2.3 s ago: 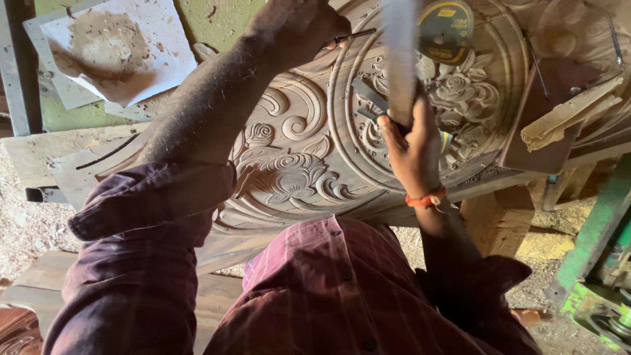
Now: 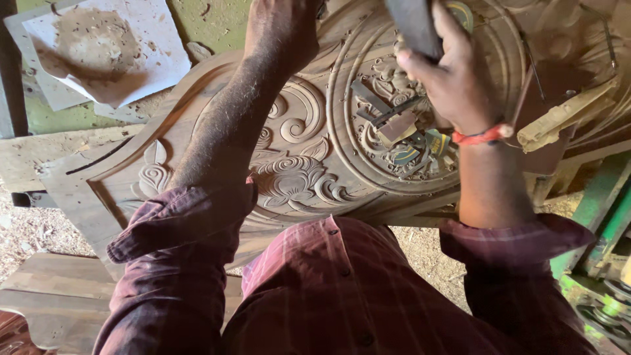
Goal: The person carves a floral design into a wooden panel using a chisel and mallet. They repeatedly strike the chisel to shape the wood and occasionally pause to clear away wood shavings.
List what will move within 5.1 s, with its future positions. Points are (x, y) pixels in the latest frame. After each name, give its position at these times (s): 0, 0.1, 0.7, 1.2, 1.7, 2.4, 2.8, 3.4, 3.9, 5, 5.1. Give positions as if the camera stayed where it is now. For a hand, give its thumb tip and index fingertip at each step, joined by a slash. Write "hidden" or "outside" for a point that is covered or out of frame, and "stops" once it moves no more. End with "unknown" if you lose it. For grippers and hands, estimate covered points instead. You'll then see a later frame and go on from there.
dark wooden bar mallet: (414, 25) (404, 26) (420, 53) (391, 185) (378, 208) (378, 200) (390, 199) (398, 205) (384, 197) (441, 142) (446, 138)
thin metal chisel: hidden (322, 8) (292, 123) (265, 196) (247, 226) (262, 249) (348, 247) (360, 246) (350, 196) (388, 20) (389, 24)
right hand: (398, 56)/outside (400, 53)/outside (417, 135)/(433, 86) (412, 225)/(426, 208) (405, 234)/(414, 209) (402, 223)/(417, 196) (419, 223)/(426, 190) (426, 222)/(429, 186) (414, 218)/(421, 187) (430, 190)/(439, 180) (433, 187)/(443, 175)

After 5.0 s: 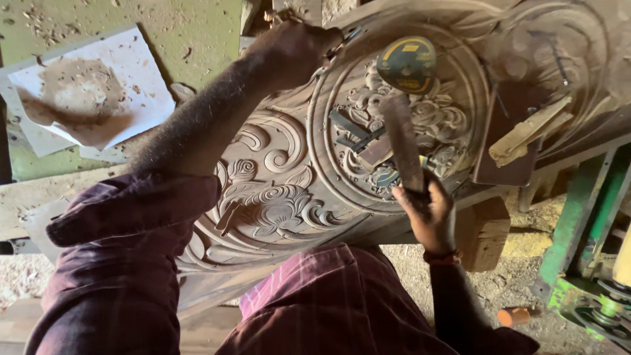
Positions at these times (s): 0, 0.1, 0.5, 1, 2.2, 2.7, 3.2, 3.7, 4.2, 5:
dark wooden bar mallet: (403, 146) (407, 142) (398, 138) (406, 129) (400, 101) (423, 102) (395, 98) (425, 108) (393, 103) (423, 111)
thin metal chisel: (345, 39) (346, 43) (351, 46) (346, 52) hidden hidden hidden (367, 69) (362, 74) (363, 73)
left hand: (325, 51)/(337, 40) (326, 50)/(340, 40) (338, 62)/(343, 50) (339, 50)/(337, 56) unknown
right hand: (397, 191)/(405, 181) (399, 187)/(408, 177) (392, 182)/(407, 162) (395, 177)/(406, 165) (383, 130)/(409, 109) (390, 126)/(417, 106) (379, 127)/(407, 104) (385, 133)/(422, 112) (377, 138)/(409, 113) (386, 132)/(407, 115)

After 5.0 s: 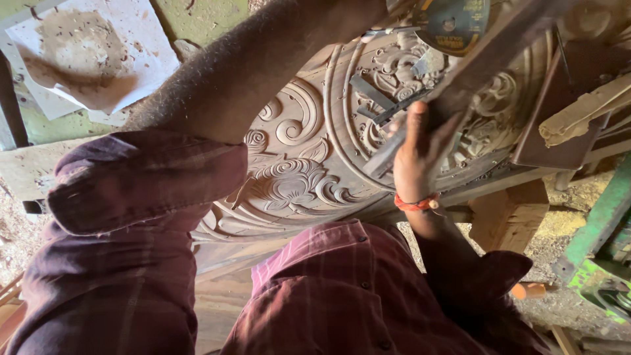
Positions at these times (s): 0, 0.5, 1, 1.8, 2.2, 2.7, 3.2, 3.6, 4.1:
dark wooden bar mallet: (463, 81) (420, 76) (460, 79) (412, 77) (416, 76) (458, 80) (402, 76) (457, 78) (453, 86)
thin metal chisel: (390, 32) (387, 32) (390, 31) (384, 34) (383, 31) (373, 29) (363, 26) (341, 17) (354, 31)
left hand: (383, 7)/(371, 14) (380, 15)/(371, 13) (376, 6)/(369, 15) outside/(389, 4) outside/(398, 1) unknown
right hand: (415, 106)/(442, 85) (393, 115)/(425, 82) (414, 112)/(453, 89) (394, 114)/(410, 92) (391, 118)/(417, 88) (407, 109)/(444, 86) (392, 117)/(422, 83) (413, 115)/(447, 87) (408, 120)/(454, 92)

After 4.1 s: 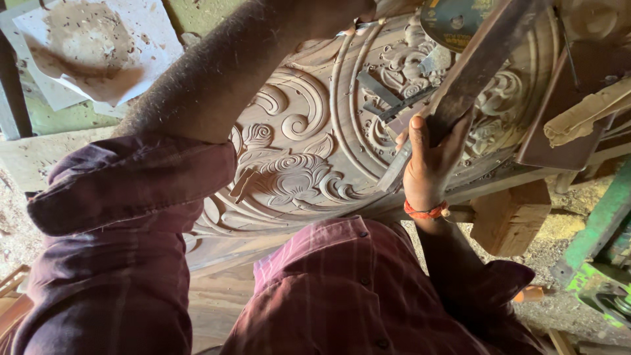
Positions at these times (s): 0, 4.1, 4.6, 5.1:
dark wooden bar mallet: (463, 84) (428, 37) (420, 31) (399, 27)
thin metal chisel: (363, 26) (345, 1) outside (318, 3)
left hand: (366, 18)/(359, 10) (335, 4)/(338, 1) outside (299, 26)/(298, 25)
right hand: (416, 118)/(464, 90) (412, 82)/(440, 9) (413, 77)/(428, 2) (418, 100)/(442, 17)

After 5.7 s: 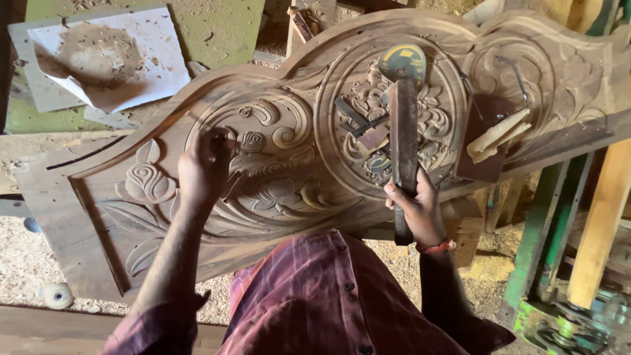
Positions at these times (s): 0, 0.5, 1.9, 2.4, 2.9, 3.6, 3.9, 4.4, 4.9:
dark wooden bar mallet: (404, 153) (417, 160) (413, 41) (408, 34) (420, 25) (409, 31) (423, 29) (417, 43) (419, 44)
thin metal chisel: (227, 139) (319, 39) hidden hidden (339, 62) (343, 57) (343, 60) stops
left hand: (227, 142)/(224, 133) (319, 46)/(310, 42) unknown
right hand: (388, 186)/(393, 171) (400, 192)/(405, 179) (399, 62)/(409, 18) (400, 53)/(401, 12) (399, 38)/(403, 14) (405, 52)/(408, 8) (404, 51)/(406, 21) (401, 59)/(406, 21) (406, 67)/(411, 22)

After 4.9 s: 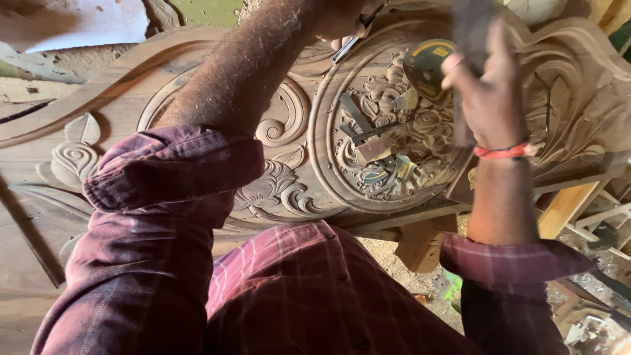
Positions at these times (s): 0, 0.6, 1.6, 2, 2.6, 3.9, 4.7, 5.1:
dark wooden bar mallet: (471, 41) (483, 43) (484, 46) (436, 46) (445, 55) (433, 59) (457, 62) (455, 64)
thin metal chisel: (359, 34) (357, 35) (363, 34) (381, 4) (389, 15) (387, 22) (326, 71) (324, 71)
left hand: (362, 24)/(359, 16) (361, 28)/(358, 18) (363, 37)/(362, 29) (390, 6)/outside (381, 34)/(376, 23) (379, 44)/(374, 31) (386, 29)/(374, 33) (384, 34)/(375, 37)
right hand: (447, 68)/(469, 9) (453, 55)/(486, 1) (452, 64)/(484, 19) (423, 88)/(448, 31) (430, 84)/(435, 63) (424, 92)/(432, 58) (434, 89)/(448, 59) (426, 93)/(445, 56)

